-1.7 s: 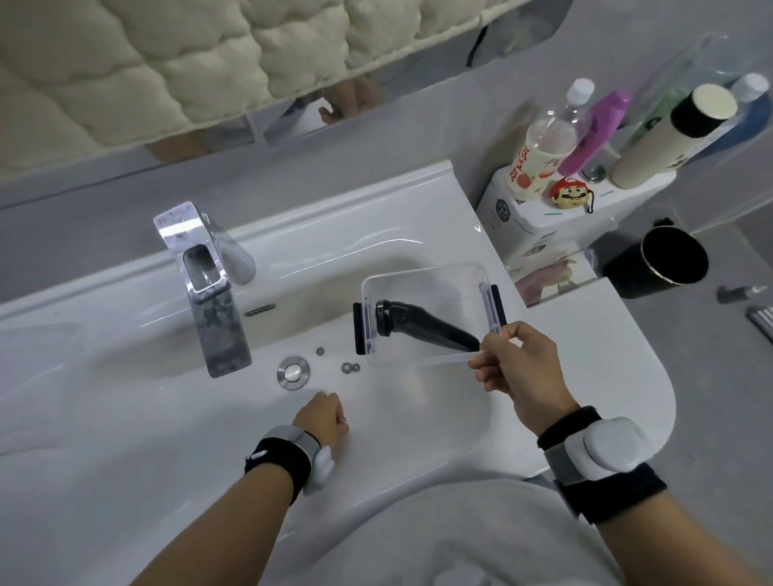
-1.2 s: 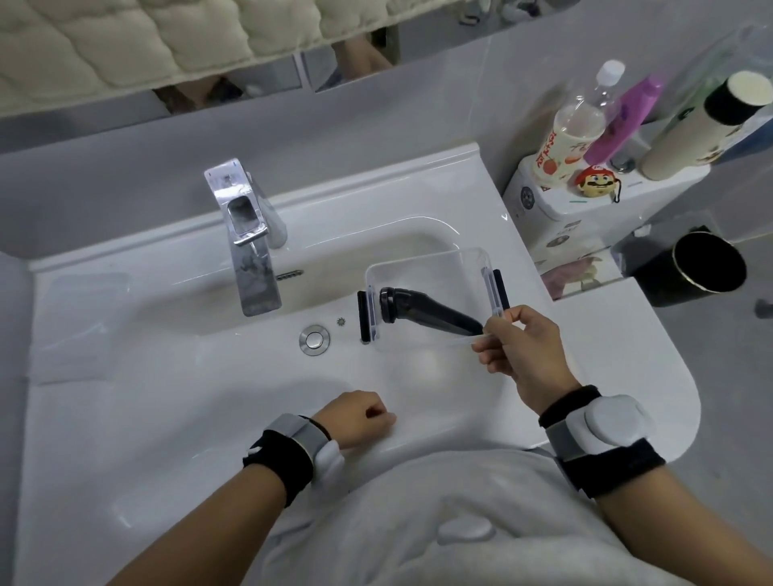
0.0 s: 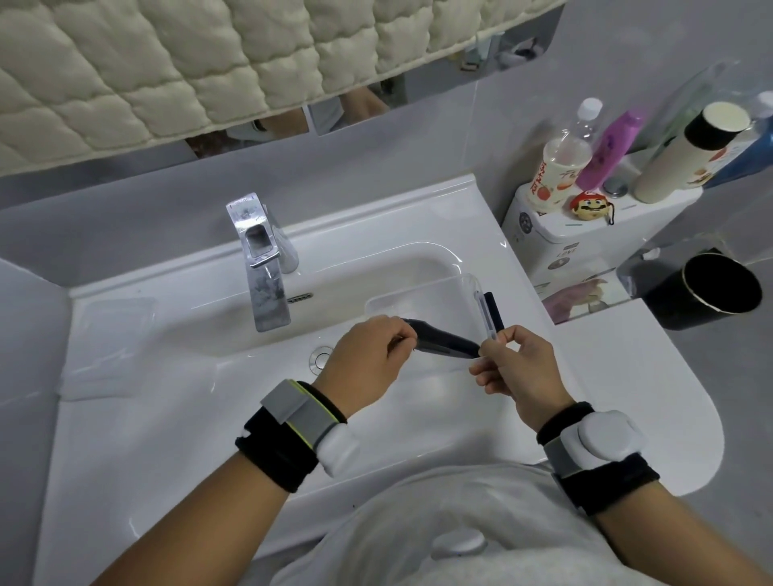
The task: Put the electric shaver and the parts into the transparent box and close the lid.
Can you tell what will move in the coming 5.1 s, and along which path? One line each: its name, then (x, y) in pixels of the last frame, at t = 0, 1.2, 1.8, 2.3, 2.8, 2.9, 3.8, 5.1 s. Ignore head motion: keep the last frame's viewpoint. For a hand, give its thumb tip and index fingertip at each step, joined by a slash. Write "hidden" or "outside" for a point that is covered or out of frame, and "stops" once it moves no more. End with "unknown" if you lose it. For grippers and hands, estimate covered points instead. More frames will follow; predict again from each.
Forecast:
transparent box with black latches: (430, 324) (450, 293) (448, 303) (441, 311) (437, 317) (439, 320) (437, 317) (468, 288)
black electric shaver: (432, 338) (445, 299) (443, 311) (438, 321) (433, 326) (436, 330) (436, 329) (463, 295)
small star-shaped shaver cutter: hidden (438, 315) (439, 328) (434, 340) (431, 345) (433, 349) (431, 347) (454, 312)
small star-shaped shaver cutter: hidden hidden hidden hidden hidden hidden (421, 353) (438, 310)
round metal shaver cap: hidden (410, 323) (412, 337) (406, 351) (402, 359) (405, 362) (405, 359) (430, 320)
left hand: (411, 337)/(415, 338) (380, 361)/(382, 353) (371, 405)/(375, 403) (389, 442)/(402, 446) (384, 442)/(396, 447) (385, 442)/(397, 449) (394, 331)/(408, 317) (385, 338)/(378, 322)
right hand: (486, 349)/(495, 347) (496, 320)/(508, 320) (497, 330)/(509, 327) (493, 337)/(505, 335) (492, 340)/(502, 338) (492, 341)/(504, 341) (493, 343)/(504, 345) (514, 314)/(524, 316)

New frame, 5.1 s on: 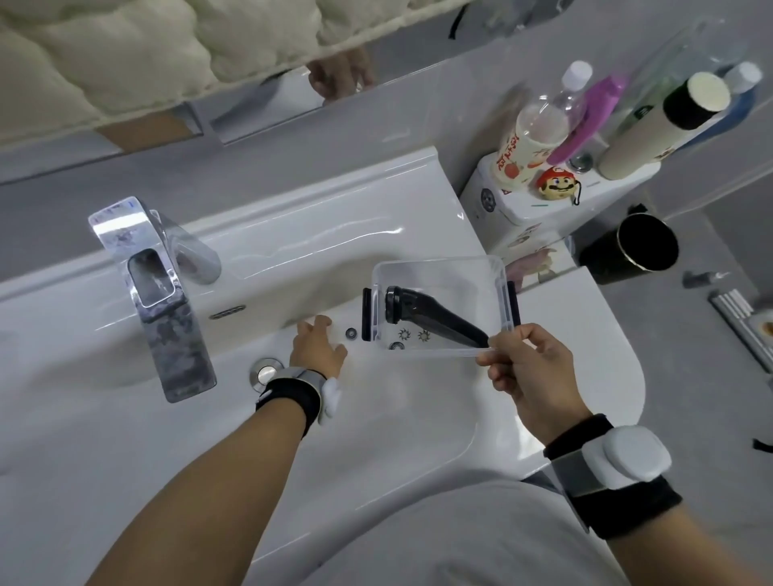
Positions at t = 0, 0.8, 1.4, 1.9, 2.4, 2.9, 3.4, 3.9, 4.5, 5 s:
transparent box with black latches: (440, 307) (447, 327) (436, 374) (405, 398) (370, 434) (255, 482) (188, 514) (196, 503) (275, 461) (392, 392)
black electric shaver: (434, 315) (441, 337) (430, 387) (416, 416) (366, 439) (255, 490) (190, 524) (198, 512) (273, 471) (382, 393)
transparent plastic lid: (17, 411) (17, 411) (17, 411) (17, 411) (17, 411) (17, 411) (17, 411) outside (44, 356) (390, 376)
small star-shaped shaver cutter: (424, 336) (432, 358) (423, 409) (391, 437) (357, 468) (255, 521) (188, 560) (193, 547) (267, 506) hidden
small star-shaped shaver cutter: (405, 335) (412, 356) (401, 410) (372, 441) (340, 475) (238, 533) (170, 570) (173, 557) (248, 514) hidden
small star-shaped shaver cutter: hidden hidden hidden hidden (347, 415) (286, 440) (255, 469) (258, 463) (297, 436) hidden
round metal shaver cap: (396, 347) (404, 368) (395, 424) (368, 457) (337, 494) (237, 550) outside (170, 578) (244, 532) (348, 442)
round metal shaver cap: (350, 333) hidden hidden (400, 442) (372, 470) (271, 519) (207, 555) (211, 545) (283, 504) (386, 430)
left hand: (339, 345)/(329, 325) (343, 396)/(342, 392) (326, 412)/(331, 409) (390, 440)/(411, 429) (285, 461)/(288, 450) (80, 529)/(47, 511) (28, 482)/outside outside outside (300, 457)/(349, 409)
right hand: (493, 339)/(505, 343) (501, 363)/(515, 366) (494, 407)/(510, 410) (476, 428)/(485, 427) (437, 438)/(452, 436) (332, 470)/(342, 467) (271, 507)/(278, 500) (278, 498)/(284, 491) (353, 464)/(365, 463) (470, 408)/(487, 419)

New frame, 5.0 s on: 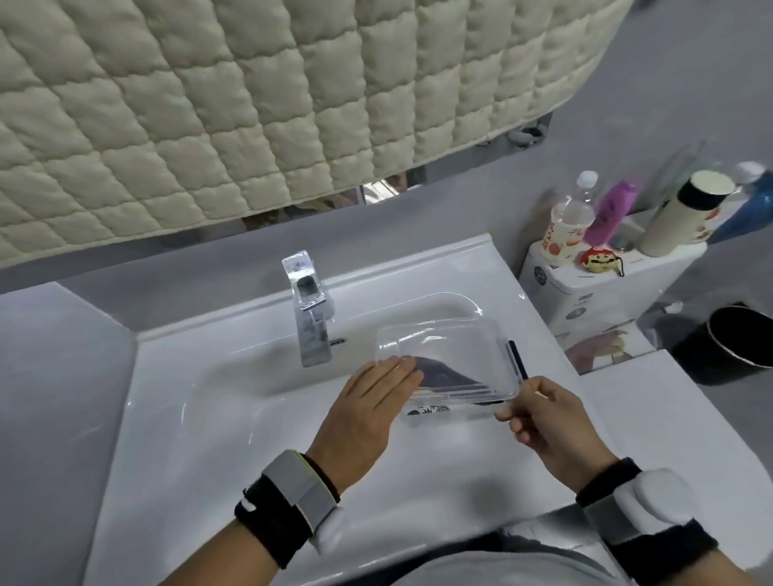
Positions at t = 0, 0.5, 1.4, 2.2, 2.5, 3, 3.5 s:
transparent box with black latches: (447, 377) (513, 368) (536, 372) (539, 369) (537, 359) (484, 280) (468, 255)
black electric shaver: (440, 377) (506, 373) (530, 376) (533, 372) (529, 362) (481, 283) (465, 259)
transparent plastic lid: (444, 358) (519, 356) (537, 365) (539, 362) (535, 352) (483, 274) (466, 250)
left hand: (381, 394)/(415, 368) (477, 405)/(495, 379) (490, 376)/(470, 359) (491, 373)/(497, 370) (494, 352)/(489, 358) (449, 286)/(451, 290) (435, 270)/(436, 269)
right hand: (509, 395)/(522, 400) (564, 395)/(573, 396) (597, 395)/(593, 411) (597, 391)/(599, 370) (595, 380)/(595, 358) (538, 279)/(538, 264) (516, 250)/(511, 239)

